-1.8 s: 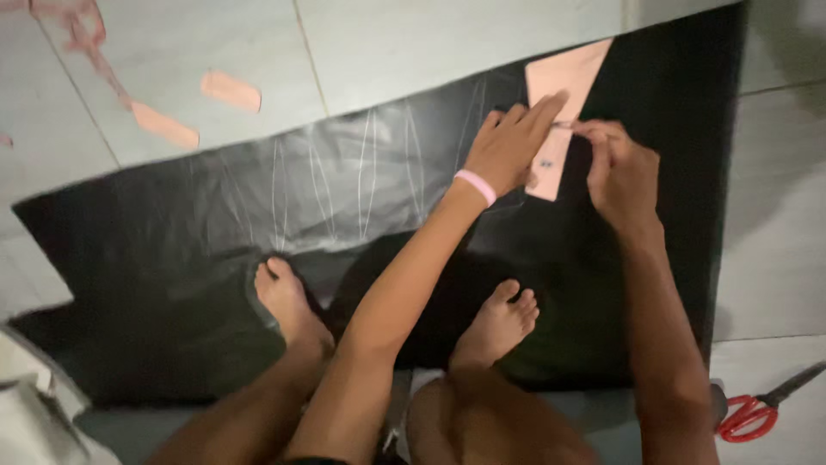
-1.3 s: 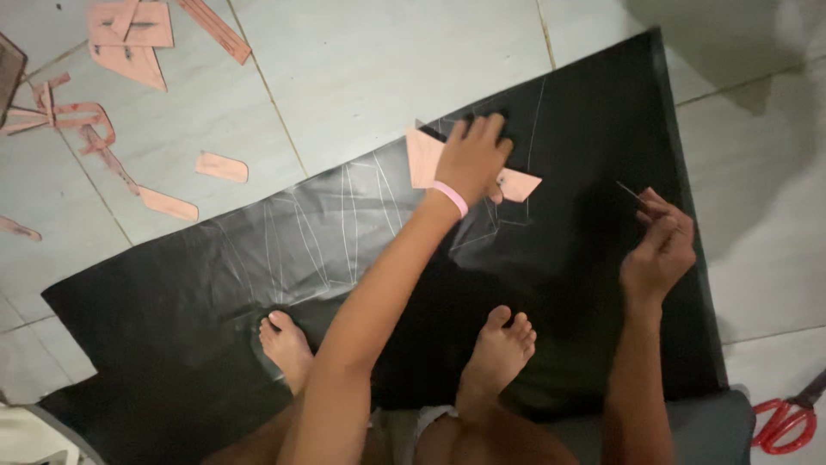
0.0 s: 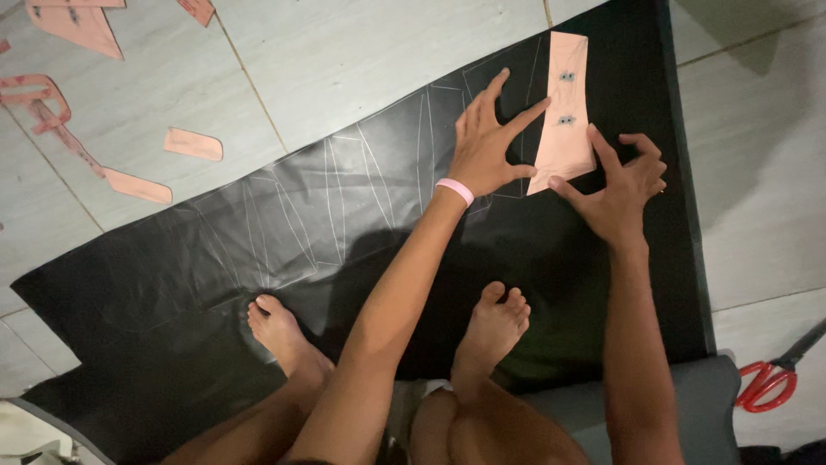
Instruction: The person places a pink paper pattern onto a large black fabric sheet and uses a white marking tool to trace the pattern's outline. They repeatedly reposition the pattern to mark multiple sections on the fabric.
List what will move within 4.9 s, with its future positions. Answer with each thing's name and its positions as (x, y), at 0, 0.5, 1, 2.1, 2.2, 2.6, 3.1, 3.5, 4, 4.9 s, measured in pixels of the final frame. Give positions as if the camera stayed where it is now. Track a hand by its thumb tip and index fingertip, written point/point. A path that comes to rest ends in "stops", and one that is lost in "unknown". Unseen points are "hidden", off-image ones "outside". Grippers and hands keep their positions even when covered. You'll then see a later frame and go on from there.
pink paper pattern piece: (564, 116) (567, 118) (570, 120) (576, 127) (575, 127) (576, 125) (570, 131) stops
thin marking pen: hidden hidden hidden hidden hidden (584, 46) (604, 79) (590, 201) (615, 180) (592, 93)
left hand: (536, 180)/(551, 104) (541, 181)/(554, 106) (545, 188)/(560, 108) (561, 199)/(574, 180) (557, 184)/(582, 156) (585, 154)/(584, 121) (564, 146)/(572, 128) (541, 186)/(574, 128) (540, 191)/(571, 117) (539, 191)/(556, 103)
right hand: (550, 187)/(590, 138) (554, 190)/(593, 141) (555, 191)/(596, 142) (572, 190)/(570, 182) (588, 146)/(582, 133) (625, 49)/(601, 54) (636, 99)/(619, 97) (621, 213)/(608, 209) (639, 185)/(626, 180) (620, 97)/(606, 95)

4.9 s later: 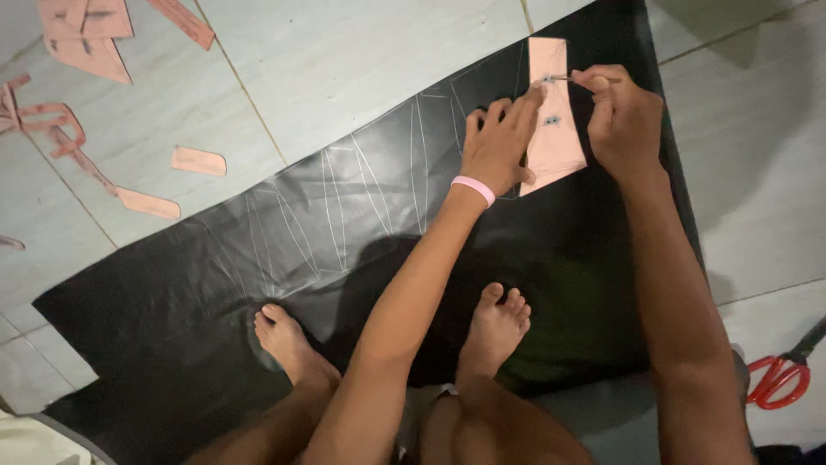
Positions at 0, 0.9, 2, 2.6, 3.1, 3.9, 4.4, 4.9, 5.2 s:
pink paper pattern piece: (551, 119) (522, 95) (510, 140) (504, 146) (510, 151) (502, 138) (321, 210) (313, 244) (346, 215)
left hand: (528, 183)/(539, 91) (533, 153)/(553, 65) (525, 113)/(499, 65) (514, 116)/(500, 76) (514, 120)/(504, 86) (491, 129)/(500, 81) (301, 186)/(298, 173) (284, 249)/(278, 239) (275, 255)/(263, 251)
right hand: (601, 80)/(588, 79) (531, 277)/(556, 257) (492, 247)/(504, 231) (492, 250)/(505, 230) (496, 249)/(509, 233) (485, 250)/(512, 235) (565, 163)/(549, 145) (319, 262)/(309, 239) (343, 219)/(355, 212)

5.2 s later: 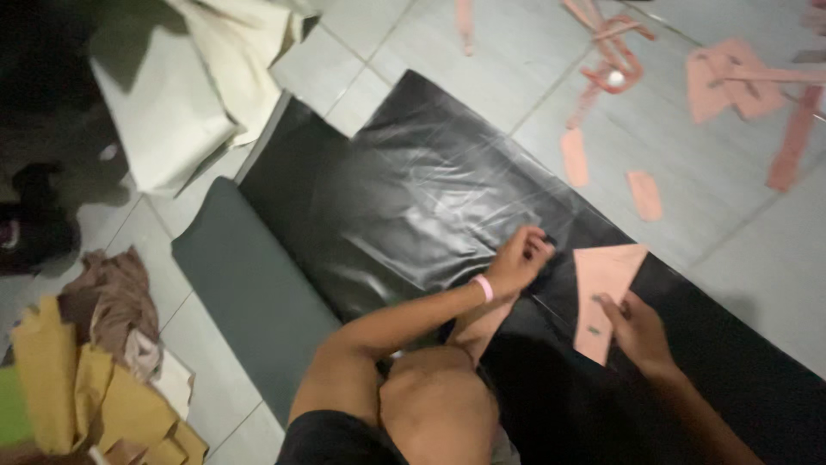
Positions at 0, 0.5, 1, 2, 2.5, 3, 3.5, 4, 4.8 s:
pink paper pattern piece: (601, 297) (562, 313) (571, 301) (651, 366) (481, 198) (382, 190) (387, 189) (368, 182) (328, 167)
left hand: (547, 251)/(541, 237) (430, 194)/(440, 167) (502, 257)/(516, 250) (575, 324)/(584, 309) (457, 207)/(465, 183) (377, 232)/(380, 206) (380, 235)/(384, 208) (371, 220)/(371, 187) (232, 286)/(225, 264)
right hand: (602, 299)/(603, 302) (562, 318)/(564, 314) (574, 322)/(584, 324) (645, 379)/(643, 371) (593, 319)/(600, 308) (543, 292)/(549, 274) (437, 222)/(445, 205) (469, 350)/(477, 348) (368, 230)/(382, 217)

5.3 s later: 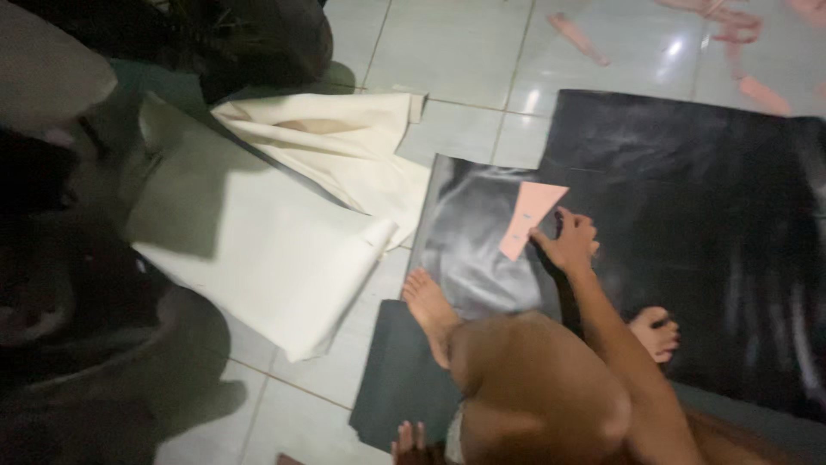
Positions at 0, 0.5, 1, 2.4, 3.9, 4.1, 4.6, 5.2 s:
pink paper pattern piece: (528, 217) (509, 217) (517, 227) (477, 217) (475, 208) (483, 220) (499, 235) (482, 215)
crumpled cream fabric: (336, 149) (336, 149) (346, 148) (391, 130) stops
folded off-white sheet: (252, 245) (252, 245) (252, 245) (260, 215) (265, 227) stops
left hand: (434, 432)/(414, 410) (425, 404)/(398, 388) (346, 203)/(355, 167) (388, 217)/(387, 206) (469, 225)/(471, 197) (471, 245)/(488, 233) (483, 270)/(498, 265) (489, 231)/(492, 215)
right hand: (532, 232)/(563, 208) (492, 241)/(526, 228) (496, 253)/(532, 247) (461, 265)/(489, 234) (472, 251)/(496, 228) (508, 210)/(507, 207) (457, 234)/(455, 234) (488, 175)/(486, 174)

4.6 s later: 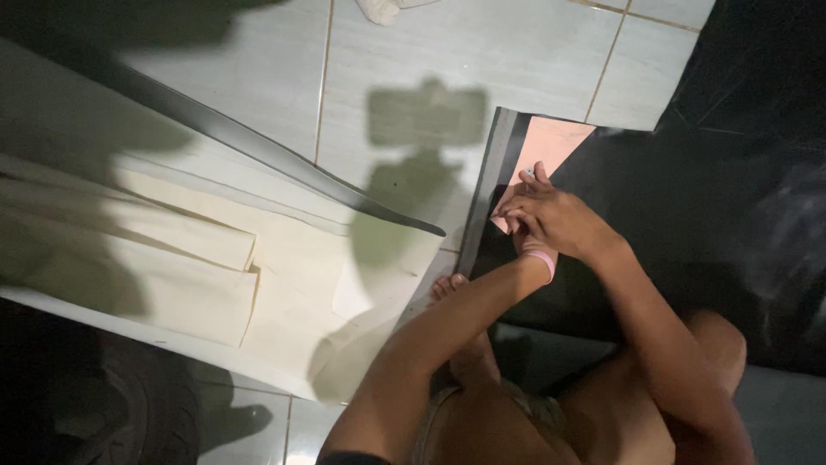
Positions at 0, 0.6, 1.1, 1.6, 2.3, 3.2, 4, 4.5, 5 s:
pink paper pattern piece: (536, 168) (534, 165) (535, 161) (538, 170) (535, 171) (537, 173) (537, 174) (552, 179) (576, 203)
thin marking pen: hidden hidden hidden (613, 136) (513, 237) (549, 181) (621, 220) hidden hidden
left hand: (512, 214)/(527, 202) (538, 182)/(542, 158) (541, 178)/(540, 163) (526, 180)/(534, 169) (505, 193)/(543, 137) (511, 177)/(541, 141) (536, 189)/(556, 168) (569, 179)/(564, 154) (529, 223)/(565, 179)
right hand: (517, 219)/(510, 214) (571, 125)/(565, 118) (573, 121)/(564, 117) (635, 141)/(626, 137) (526, 256)/(516, 240) (576, 189)/(565, 185) (661, 232)/(638, 225) (647, 254)/(634, 257) (545, 257)/(587, 222)

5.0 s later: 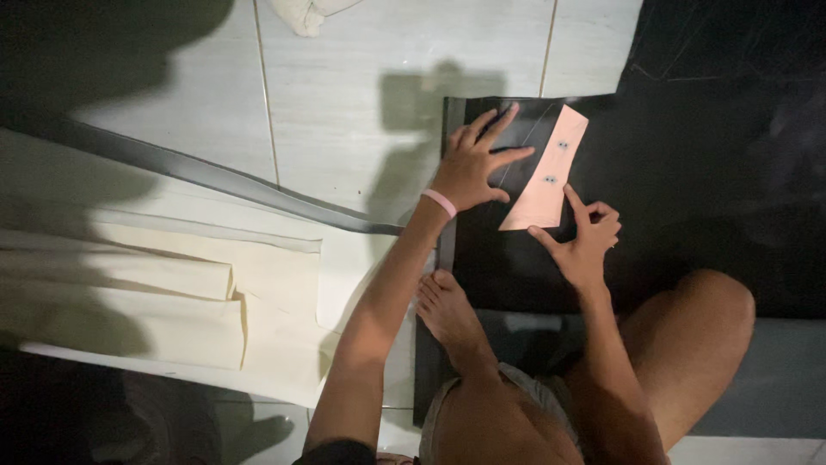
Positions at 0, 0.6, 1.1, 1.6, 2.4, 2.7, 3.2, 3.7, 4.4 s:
thin marking pen: hidden hidden hidden hidden hidden hidden hidden (587, 96) (568, 197)
left hand: (504, 203)/(531, 152) (500, 211)/(533, 158) (501, 211)/(534, 161) (499, 213)/(532, 158) (548, 211)/(545, 176) (506, 211)/(552, 164) (556, 197)/(550, 174) (510, 199)/(558, 163) (541, 174)/(556, 165)
right hand: (528, 234)/(566, 191) (520, 230)/(558, 188) (520, 229)/(560, 188) (520, 230)/(559, 190) (524, 225)/(500, 222) (550, 203)/(533, 195) (529, 223)/(504, 212) (605, 100)/(595, 100) (581, 223)/(576, 211)

